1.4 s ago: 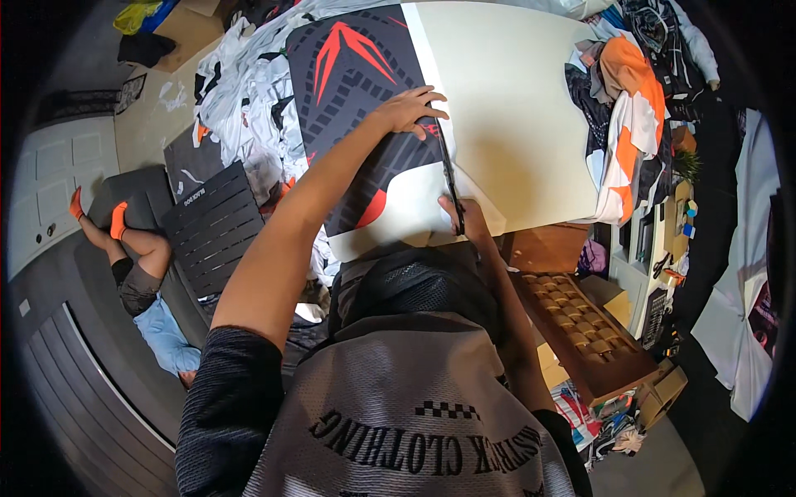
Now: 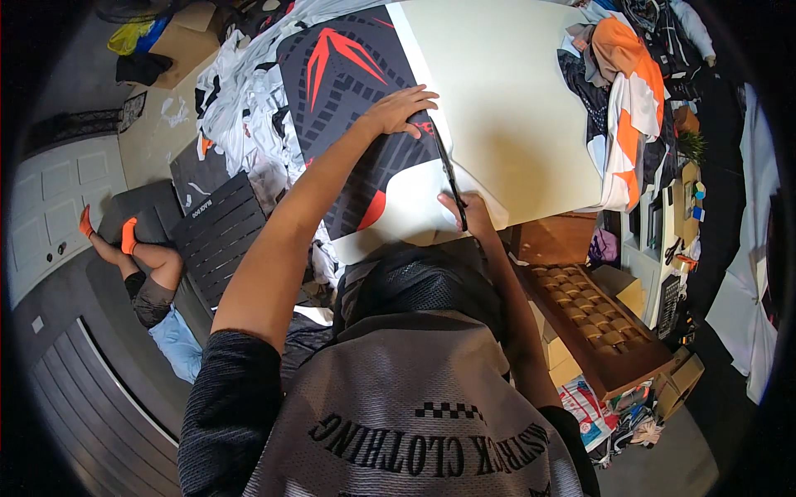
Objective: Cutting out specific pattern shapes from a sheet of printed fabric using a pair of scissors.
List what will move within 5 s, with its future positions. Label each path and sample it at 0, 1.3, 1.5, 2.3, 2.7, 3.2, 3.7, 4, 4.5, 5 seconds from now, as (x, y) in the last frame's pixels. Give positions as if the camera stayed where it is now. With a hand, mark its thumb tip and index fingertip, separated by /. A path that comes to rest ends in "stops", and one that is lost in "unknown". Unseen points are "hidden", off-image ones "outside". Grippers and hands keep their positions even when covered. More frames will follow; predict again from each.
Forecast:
large black-handled scissors: (451, 181) (493, 166) (488, 172) stops
left hand: (420, 140)/(437, 107) (420, 143)/(418, 120) stops
right hand: (443, 198)/(456, 220) (476, 197)/(488, 210) (478, 205)/(491, 212) (495, 394)/(494, 391) (496, 391)/(495, 377) (497, 391)/(493, 372) (493, 401)/(486, 385) (491, 388)/(486, 375) (489, 389)/(485, 380) (494, 383)/(491, 375)

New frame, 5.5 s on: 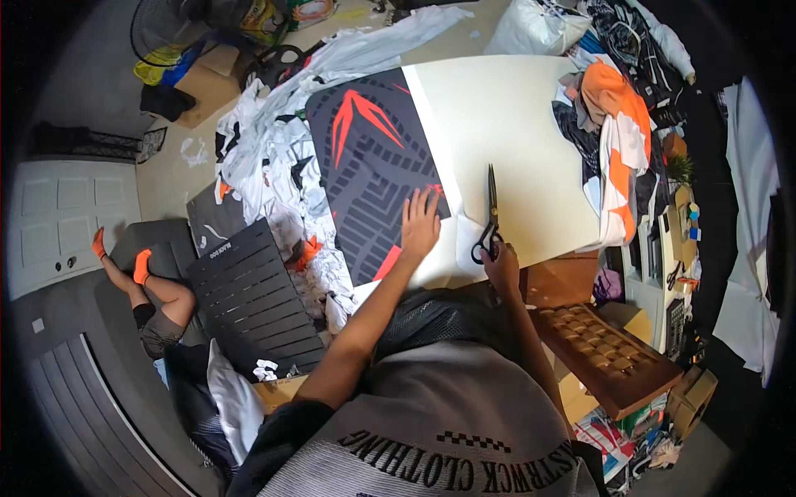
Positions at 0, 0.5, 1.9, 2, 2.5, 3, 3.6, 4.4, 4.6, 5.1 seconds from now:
large black-handled scissors: (491, 220) (499, 221) (463, 240) (462, 241) (461, 235) (454, 222) (453, 217) stops
left hand: (440, 216)/(437, 192) (448, 234)/(444, 205) (459, 237)/(466, 207) (458, 238)/(465, 208) (458, 245)/(463, 215) (458, 248)/(461, 216) (457, 248)/(459, 218) (457, 249)/(459, 219) (458, 249)/(460, 221) (454, 250)/(449, 236)
right hand: (487, 250)/(493, 248) (489, 253)/(490, 251) (465, 244)/(469, 263) (465, 246)/(470, 266) (459, 246)/(467, 270) (445, 234)/(454, 254) (448, 231)/(455, 248) (443, 233)/(447, 247) stops

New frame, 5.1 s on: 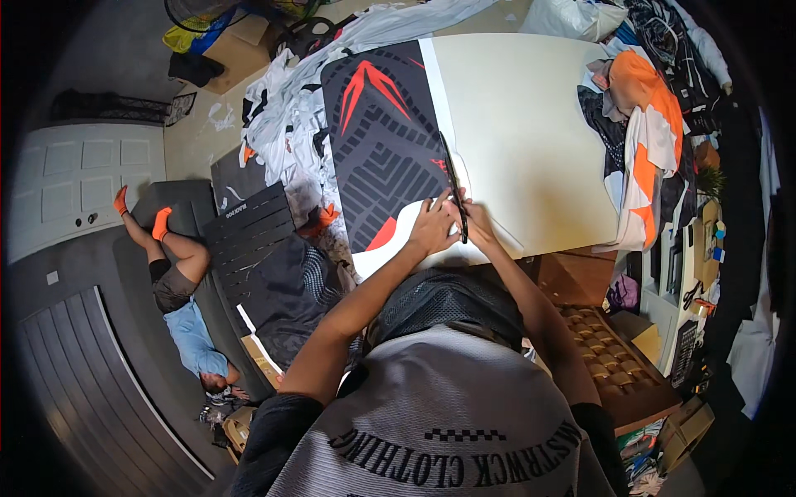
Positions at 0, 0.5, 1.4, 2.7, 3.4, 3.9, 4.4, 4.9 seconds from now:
large black-handled scissors: (455, 189) (455, 187) (455, 180) (451, 175) (451, 169) (451, 163) (450, 159) (448, 153)
right hand: (447, 207)/(453, 221) (446, 205)/(455, 221) (446, 192)/(455, 213) (440, 187)/(452, 209) (439, 180)/(452, 204) (439, 175)/(452, 199) (437, 171)/(451, 194) (436, 166)/(449, 189)

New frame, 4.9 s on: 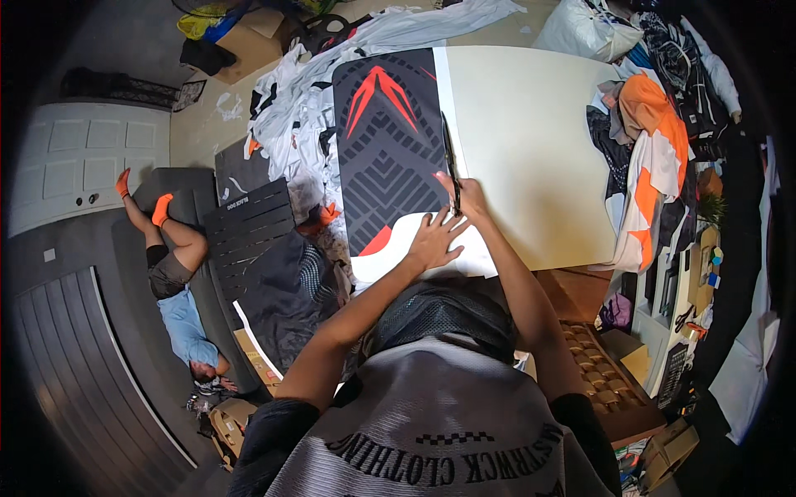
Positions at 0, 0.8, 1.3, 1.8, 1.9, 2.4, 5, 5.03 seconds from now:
large black-handled scissors: (453, 164) (450, 157) (450, 149) (449, 145) (449, 141) (447, 138) (444, 114) (444, 114)
right hand: (440, 177)/(451, 200) (437, 167)/(446, 190) (437, 159)/(446, 186) (436, 156)/(447, 178) (437, 152)/(448, 175) (437, 148)/(448, 170) (432, 121)/(445, 141) (432, 120)/(445, 141)

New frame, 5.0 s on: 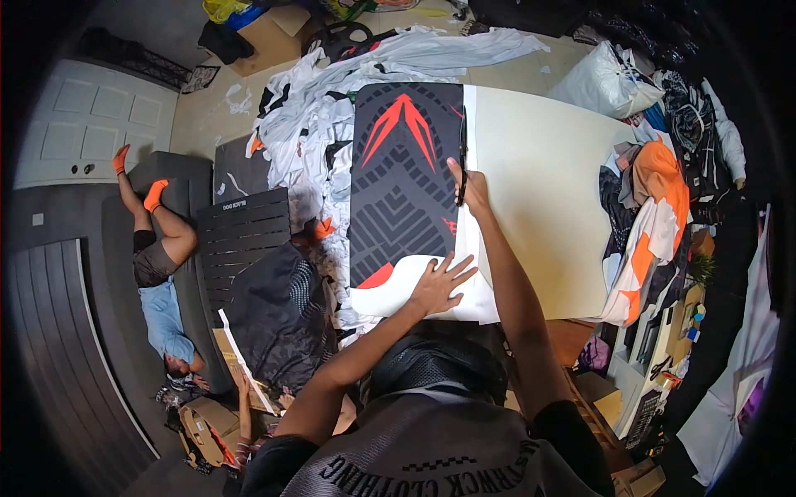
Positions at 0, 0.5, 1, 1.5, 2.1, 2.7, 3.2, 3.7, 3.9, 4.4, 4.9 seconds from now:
large black-handled scissors: (463, 155) (463, 151) (467, 146) (465, 145) (464, 136) (470, 134) (470, 130) (471, 139) (501, 187) (543, 235) (546, 229)
right hand: (450, 160)/(460, 183) (451, 157)/(460, 185) (450, 153)/(460, 180) (450, 148)/(463, 171) (454, 140)/(463, 164) (455, 137)/(465, 161) (453, 133)/(463, 159) (457, 144)/(465, 169) (487, 196)/(491, 219) (521, 256)/(534, 266) (518, 242)/(530, 241)

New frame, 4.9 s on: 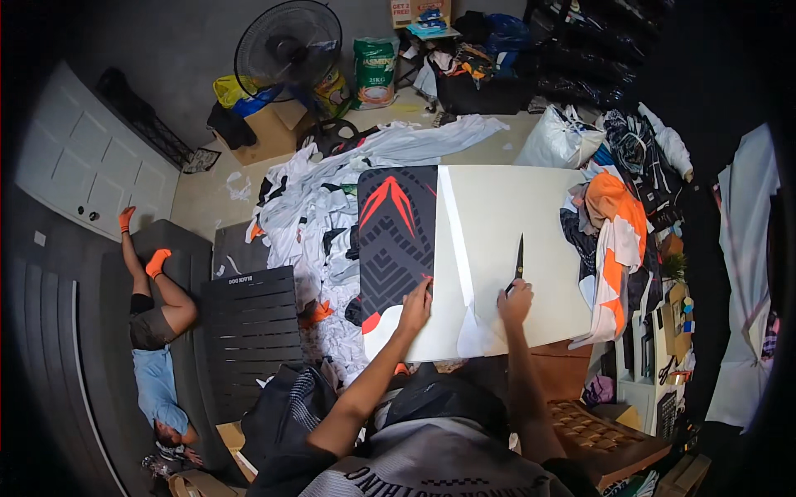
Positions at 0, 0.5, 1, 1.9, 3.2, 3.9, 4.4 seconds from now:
large black-handled scissors: (519, 270) (512, 278) (512, 278) (512, 278) (514, 280) (504, 328) (457, 313)
dark grey fabric sheet with red print and white border: (398, 246) (387, 256) (417, 308) (392, 286) (403, 261) (403, 284) (402, 287)
left hand: (429, 299)/(428, 282) (420, 304)/(417, 286) (483, 397)/(494, 387) (373, 232)/(373, 219) (440, 241)/(438, 222) (459, 232)/(447, 205) (464, 209)/(452, 181)
right hand: (498, 291)/(509, 288) (464, 301)/(468, 302) (520, 380)/(525, 379) (438, 323)/(440, 299) (502, 307)/(515, 298) (490, 351)/(490, 348) (444, 346)/(448, 354)

